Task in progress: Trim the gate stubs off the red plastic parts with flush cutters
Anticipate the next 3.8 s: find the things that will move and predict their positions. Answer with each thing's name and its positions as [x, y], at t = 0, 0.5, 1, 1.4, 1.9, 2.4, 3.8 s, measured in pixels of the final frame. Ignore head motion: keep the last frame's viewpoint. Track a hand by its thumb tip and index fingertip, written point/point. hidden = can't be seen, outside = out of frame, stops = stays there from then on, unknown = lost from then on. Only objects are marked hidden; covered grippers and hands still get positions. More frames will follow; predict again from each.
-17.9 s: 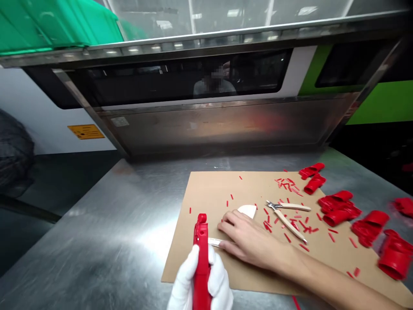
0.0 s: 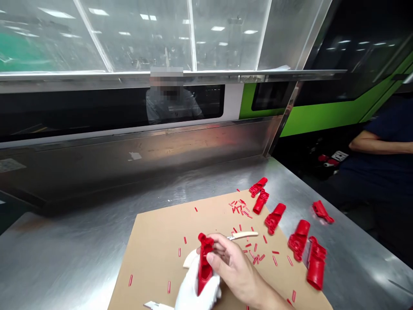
red plastic part: [205, 263] [169, 292] [136, 283] [166, 254] [180, 251] [185, 245] [182, 248]
cream-handled flush cutters: [237, 237] [237, 237] [237, 237] [229, 253] [212, 249] [206, 249] [231, 252]
left hand: [213, 265]/[208, 250] [180, 262]/[197, 263] [144, 240]/[146, 236] [168, 215]/[173, 211] [180, 213]/[186, 209] [186, 212]/[188, 214] [184, 217]/[185, 223]
right hand: [208, 252]/[203, 246] [191, 302]/[179, 292] [221, 274]/[224, 244] [238, 260]/[230, 240] [215, 257]/[217, 240] [207, 252]/[209, 233] [230, 257]/[229, 241]

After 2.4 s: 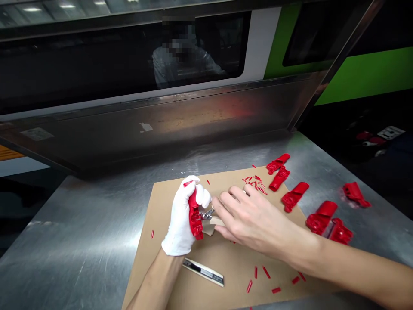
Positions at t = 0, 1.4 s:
cream-handled flush cutters: [216, 218] [241, 223]
left hand: [196, 182]/[199, 185] [195, 188]/[195, 193]
right hand: [217, 221]/[220, 204] [241, 227]/[240, 213]

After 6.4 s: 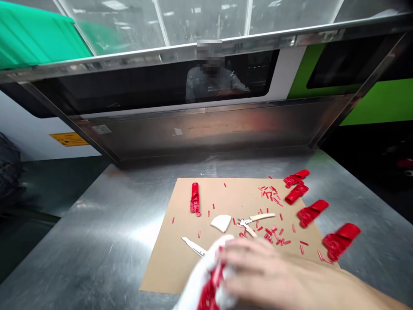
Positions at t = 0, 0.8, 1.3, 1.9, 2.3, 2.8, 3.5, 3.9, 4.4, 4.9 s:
red plastic part: [212, 286] [222, 262] [211, 245] [227, 236] [228, 232] [231, 224] [240, 207] [240, 205] stops
cream-handled flush cutters: [252, 223] [252, 223] [252, 223] [255, 241] [254, 238] [252, 232] [256, 216] [254, 216] [253, 214] [251, 214]
left hand: [216, 239]/[226, 239] [228, 223]/[238, 225] [210, 204]/[220, 208] [226, 198]/[234, 204] [229, 197]/[235, 204] [234, 193]/[236, 201] [244, 185]/[246, 191] [242, 184]/[244, 190] stops

